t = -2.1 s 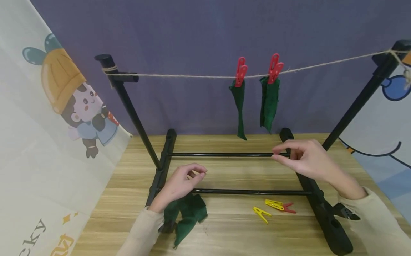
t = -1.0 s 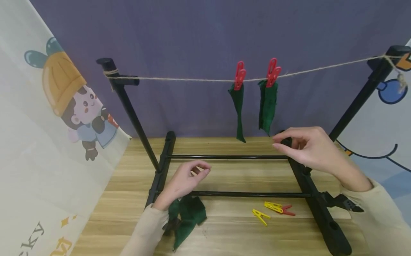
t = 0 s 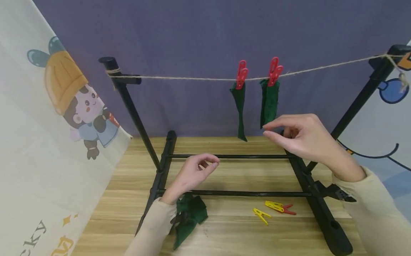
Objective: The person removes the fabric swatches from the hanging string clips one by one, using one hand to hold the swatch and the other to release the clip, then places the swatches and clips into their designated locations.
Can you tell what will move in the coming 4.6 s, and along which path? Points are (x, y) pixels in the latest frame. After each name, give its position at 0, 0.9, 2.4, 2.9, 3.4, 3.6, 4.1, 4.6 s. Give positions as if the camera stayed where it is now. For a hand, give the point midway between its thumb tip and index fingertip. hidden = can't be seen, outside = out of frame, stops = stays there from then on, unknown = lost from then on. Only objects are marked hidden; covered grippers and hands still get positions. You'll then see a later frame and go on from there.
green fabric swatch: (240, 110) (240, 110) (240, 110) (240, 110) (240, 110) (237, 113) (234, 112) (230, 111)
left hand: (220, 165) (226, 151) (240, 112) (242, 115) (238, 102) (242, 106) (239, 117) (234, 119)
right hand: (268, 135) (261, 125) (251, 72) (242, 70) (244, 72) (246, 74) (251, 77) (253, 75)

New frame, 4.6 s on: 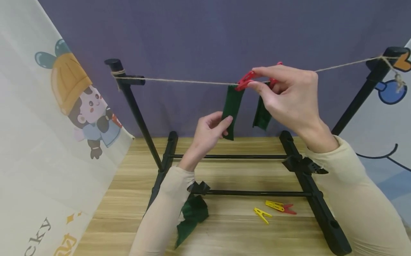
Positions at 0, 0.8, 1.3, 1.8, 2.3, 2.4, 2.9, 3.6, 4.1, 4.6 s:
green fabric swatch: (231, 111) (228, 131) (228, 132) (224, 136) (219, 148) (219, 150) (216, 155) (216, 162) (221, 167) (221, 175)
red clothespin: (245, 80) (256, 76) (259, 84) (252, 101) (251, 114) (250, 116) (250, 126) (247, 134) (249, 141) (249, 148)
left hand: (235, 119) (232, 129) (230, 135) (227, 141) (223, 149) (223, 151) (221, 155) (220, 163) (223, 171) (224, 177)
right hand: (254, 76) (267, 72) (269, 81) (261, 99) (259, 113) (258, 116) (257, 125) (255, 135) (257, 143) (256, 150)

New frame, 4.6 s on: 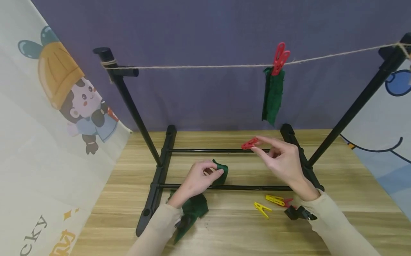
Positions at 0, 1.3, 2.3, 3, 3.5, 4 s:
green fabric swatch: (221, 173) (221, 181) (217, 200) (213, 206) (213, 207) (211, 214)
red clothespin: (250, 144) (250, 156) (250, 159) (252, 160) stops
left hand: (224, 173) (224, 191) (220, 197) (213, 205) (222, 201) (221, 202)
right hand: (257, 145) (257, 159) (257, 162) (260, 162) stops

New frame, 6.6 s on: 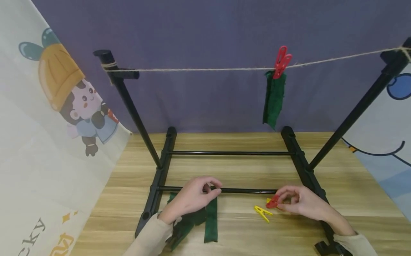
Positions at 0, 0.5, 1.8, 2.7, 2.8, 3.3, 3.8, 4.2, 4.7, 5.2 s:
red clothespin: (273, 202) (274, 218) stops
left hand: (223, 191) (225, 186) (235, 174) (242, 153) (244, 151) (247, 137) (254, 126) (259, 116) (266, 106) (274, 102)
right hand: (281, 203) (285, 203) (287, 159) (285, 147) (287, 146) (291, 135) (296, 116) (300, 92) (301, 61) (291, 54)

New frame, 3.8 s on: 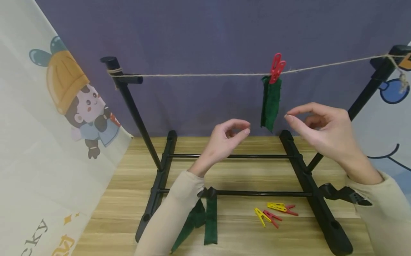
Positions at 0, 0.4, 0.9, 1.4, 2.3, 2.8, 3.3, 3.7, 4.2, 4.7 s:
frayed green fabric swatch: (270, 104) (270, 104) (270, 104) (274, 105) (270, 107) (269, 107) (266, 114) (262, 124) (260, 128) (258, 131)
red clothespin: (277, 69) (277, 69) (277, 69) (276, 70) (278, 74) (279, 75) (281, 74) (286, 64) (290, 59) (288, 68)
left hand: (252, 128) (256, 119) (263, 109) (271, 106) (268, 109) (267, 110) (265, 114) (260, 117) (258, 122) (257, 124)
right hand: (292, 119) (294, 96) (294, 67) (285, 60) (285, 73) (289, 71) (294, 66) (300, 59) (304, 55) (302, 64)

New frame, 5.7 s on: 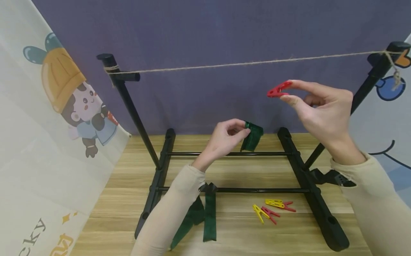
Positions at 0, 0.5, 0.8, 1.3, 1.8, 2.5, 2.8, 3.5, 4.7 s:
frayed green fabric swatch: (253, 136) (252, 139) (251, 140) (248, 145) (249, 154) (251, 159) (252, 160) (249, 162) (240, 172)
red clothespin: (279, 90) (277, 97) (275, 103) (273, 109) (272, 115) (272, 121) (271, 125) (268, 137) (263, 145)
left hand: (251, 130) (250, 133) (250, 134) (248, 140) (250, 150) (251, 154) (250, 154) (248, 157) (241, 169)
right hand: (289, 88) (285, 97) (283, 103) (281, 109) (280, 116) (279, 121) (279, 126) (276, 141) (272, 148)

